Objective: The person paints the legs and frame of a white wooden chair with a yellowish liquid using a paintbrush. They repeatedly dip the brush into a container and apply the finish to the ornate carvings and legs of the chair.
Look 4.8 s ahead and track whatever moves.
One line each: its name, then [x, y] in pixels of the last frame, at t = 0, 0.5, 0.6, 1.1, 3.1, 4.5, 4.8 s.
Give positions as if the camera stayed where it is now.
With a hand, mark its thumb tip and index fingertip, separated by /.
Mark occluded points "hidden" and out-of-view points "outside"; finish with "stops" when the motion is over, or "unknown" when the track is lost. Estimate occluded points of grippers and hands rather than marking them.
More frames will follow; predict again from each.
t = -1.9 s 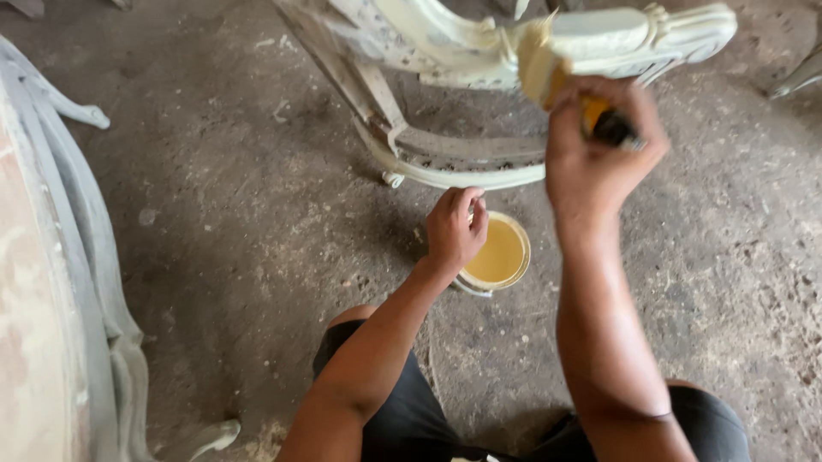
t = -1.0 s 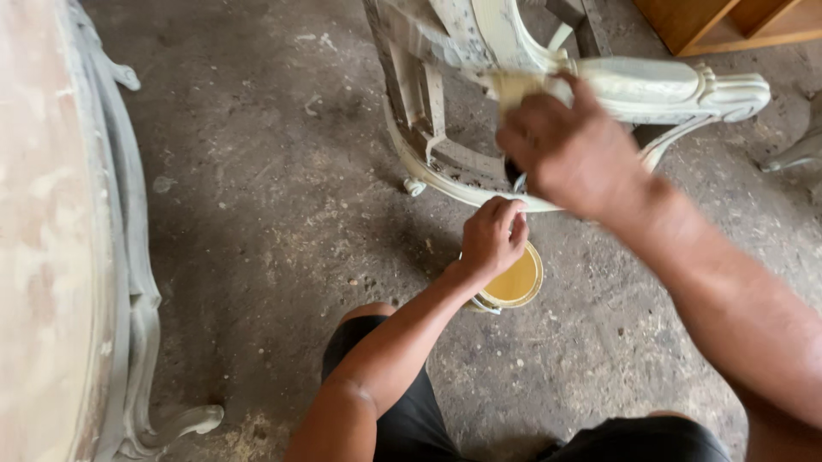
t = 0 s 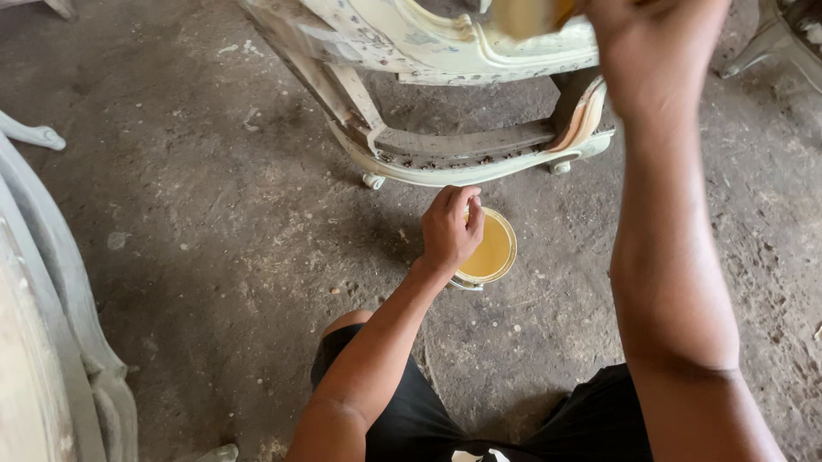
yellow-handled paintbrush: [555, 10] [559, 81] [614, 108] [589, 110] hidden [594, 144] [579, 159]
left hand: [476, 199]/[475, 191] [484, 208]/[485, 200] [479, 213]/[483, 205] [475, 230]/[479, 222] [489, 238]/[489, 232] [492, 246]/[493, 241] [488, 247]/[490, 240]
right hand: [594, 18]/[592, 3] [581, 95]/[576, 90] [619, 110]/[624, 109] [608, 112]/[596, 116] unknown

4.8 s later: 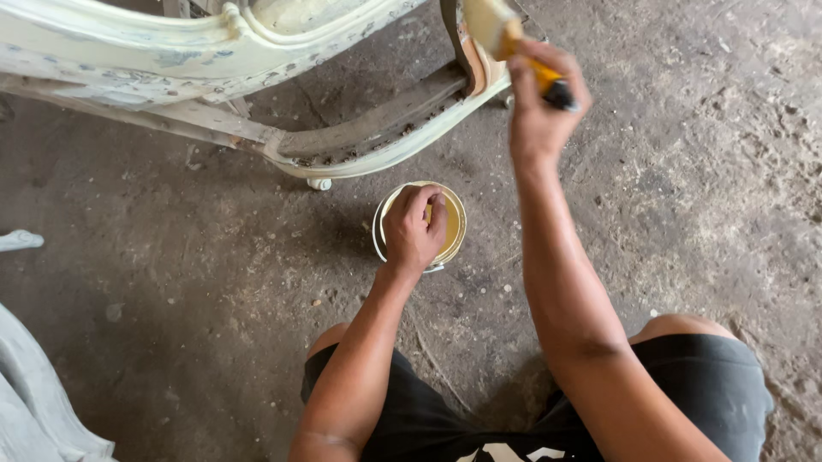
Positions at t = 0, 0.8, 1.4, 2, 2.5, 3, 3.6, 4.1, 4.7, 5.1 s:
yellow-handled paintbrush: [520, 54] [520, 155] [519, 208] [549, 114] [504, 105] [544, 89] [551, 77] [638, 31] [606, 47] [535, 125]
left hand: [439, 196]/[438, 188] [410, 206]/[405, 199] [419, 202]/[415, 199] [444, 214]/[444, 207] [450, 214]/[450, 205] [445, 214]/[444, 206] [453, 211]/[452, 203] [451, 214]/[451, 208] stops
right hand: [521, 68]/[525, 62] [443, 238]/[447, 234] [517, 204]/[521, 199] [566, 122]/[566, 117] [501, 103]/[503, 98] [530, 86]/[540, 77] [543, 74]/[554, 66] outside/[595, 14] [594, 29]/[591, 35] [537, 115]/[536, 115]

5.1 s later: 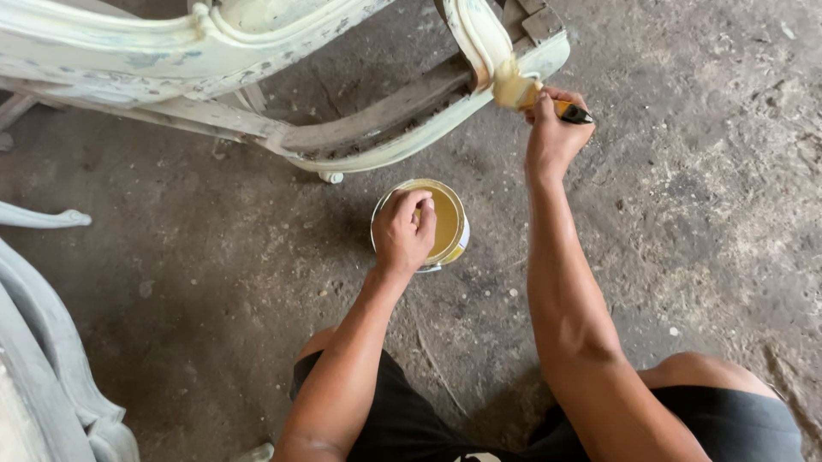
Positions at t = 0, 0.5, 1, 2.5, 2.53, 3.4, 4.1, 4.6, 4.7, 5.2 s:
yellow-handled paintbrush: [543, 101] [555, 98] [503, 141] [528, 134] [538, 127] [517, 153] [530, 157] [504, 179] [490, 175] [513, 114]
left hand: [430, 204]/[428, 197] [430, 207]/[429, 199] [430, 213]/[430, 207] [435, 226]/[435, 219] [435, 225]/[434, 218] [432, 231]/[432, 223] [432, 235]/[432, 227] [419, 230]/[418, 223] stops
right hand: [546, 90]/[546, 90] [558, 91]/[562, 86] [519, 137]/[514, 132] [538, 143]/[541, 137] [545, 142]/[549, 136] [519, 157]/[522, 150] [534, 162]/[535, 156] [498, 184]/[499, 178] [483, 184]/[482, 185] [513, 107]/[510, 105]

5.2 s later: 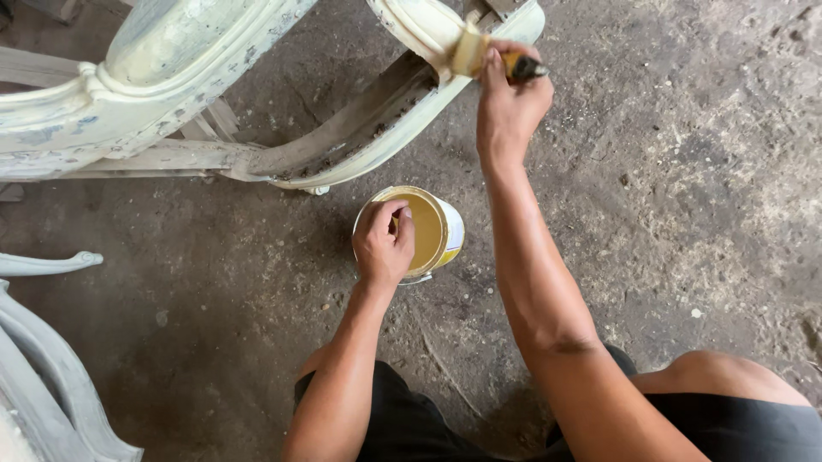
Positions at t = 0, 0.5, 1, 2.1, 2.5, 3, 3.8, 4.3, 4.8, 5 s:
yellow-handled paintbrush: [496, 62] [511, 48] [578, 59] outside [242, 7] [258, 72] outside outside [433, 85] [423, 62]
left hand: [404, 211]/[402, 203] [397, 194]/[395, 185] [393, 185]/[388, 165] [334, 272]/[319, 255] [313, 260]/[291, 246] [315, 250]/[293, 238] [318, 258]/[298, 245] [345, 259]/[325, 243] [405, 235]/[388, 214] [439, 222]/[423, 204]
right hand: [494, 54]/[491, 51] [504, 58]/[509, 48] [581, 50]/[584, 46] outside [232, 10]/[238, 13] [265, 67]/[282, 65] outside outside [429, 83]/[431, 79] [421, 68]/[416, 66]

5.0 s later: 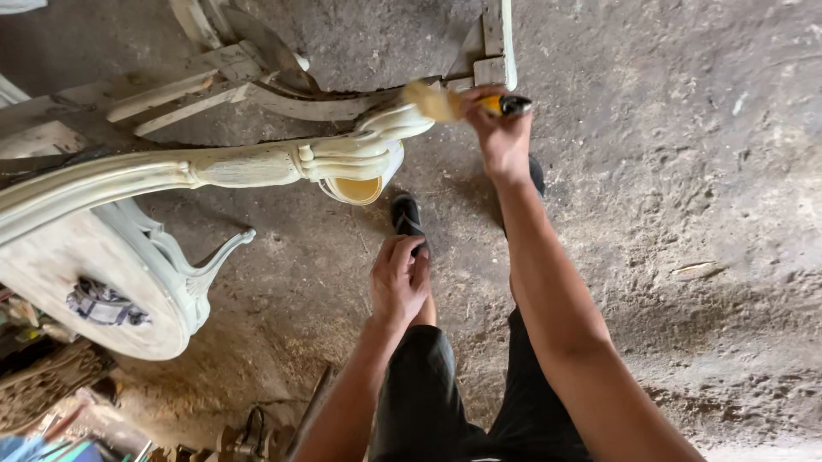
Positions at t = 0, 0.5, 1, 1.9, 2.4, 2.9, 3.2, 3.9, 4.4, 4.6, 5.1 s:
yellow-handled paintbrush: [469, 105] [438, 136] [455, 146] [463, 94] [459, 88] [389, 84] [430, 39] [267, 190] [273, 195] [330, 189] [356, 172]
left hand: [423, 250]/[420, 238] [428, 249]/[423, 234] [423, 252]/[420, 240] [423, 258]/[417, 246] [423, 258]/[417, 245] [424, 274]/[418, 264] [396, 250]/[390, 244] [337, 248]/[336, 257] [342, 251]/[344, 260] [345, 270]/[342, 265] [368, 294]/[359, 284]
right hand: [464, 109]/[463, 104] [441, 139]/[437, 134] [455, 146]/[453, 142] [460, 97]/[460, 91] [448, 89]/[448, 87] [380, 97]/[378, 89] [427, 43]/[432, 34] [269, 188]/[270, 184] [271, 191]/[268, 190] [332, 190]/[329, 186] [365, 182]/[353, 178]

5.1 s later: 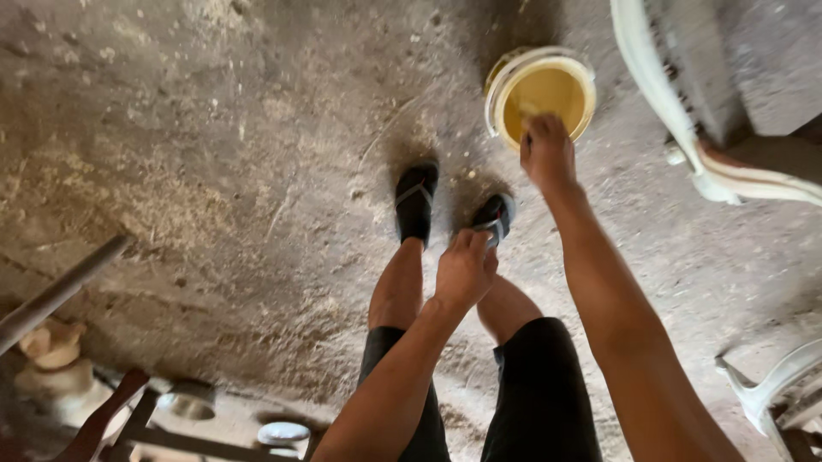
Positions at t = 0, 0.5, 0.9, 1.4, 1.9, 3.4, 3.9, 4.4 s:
yellow-handled paintbrush: [533, 122] [565, 174] [566, 154] [640, 190] [614, 98] outside outside outside
left hand: [493, 252]/[488, 237] [488, 256]/[483, 242] [481, 258]/[478, 245] [342, 245]/[337, 229] [47, 136]/[28, 100] outside outside outside
right hand: [527, 137]/[525, 124] [564, 203]/[558, 194] [580, 175]/[583, 166] [669, 225]/[661, 215] [669, 137]/[656, 121] outside outside outside

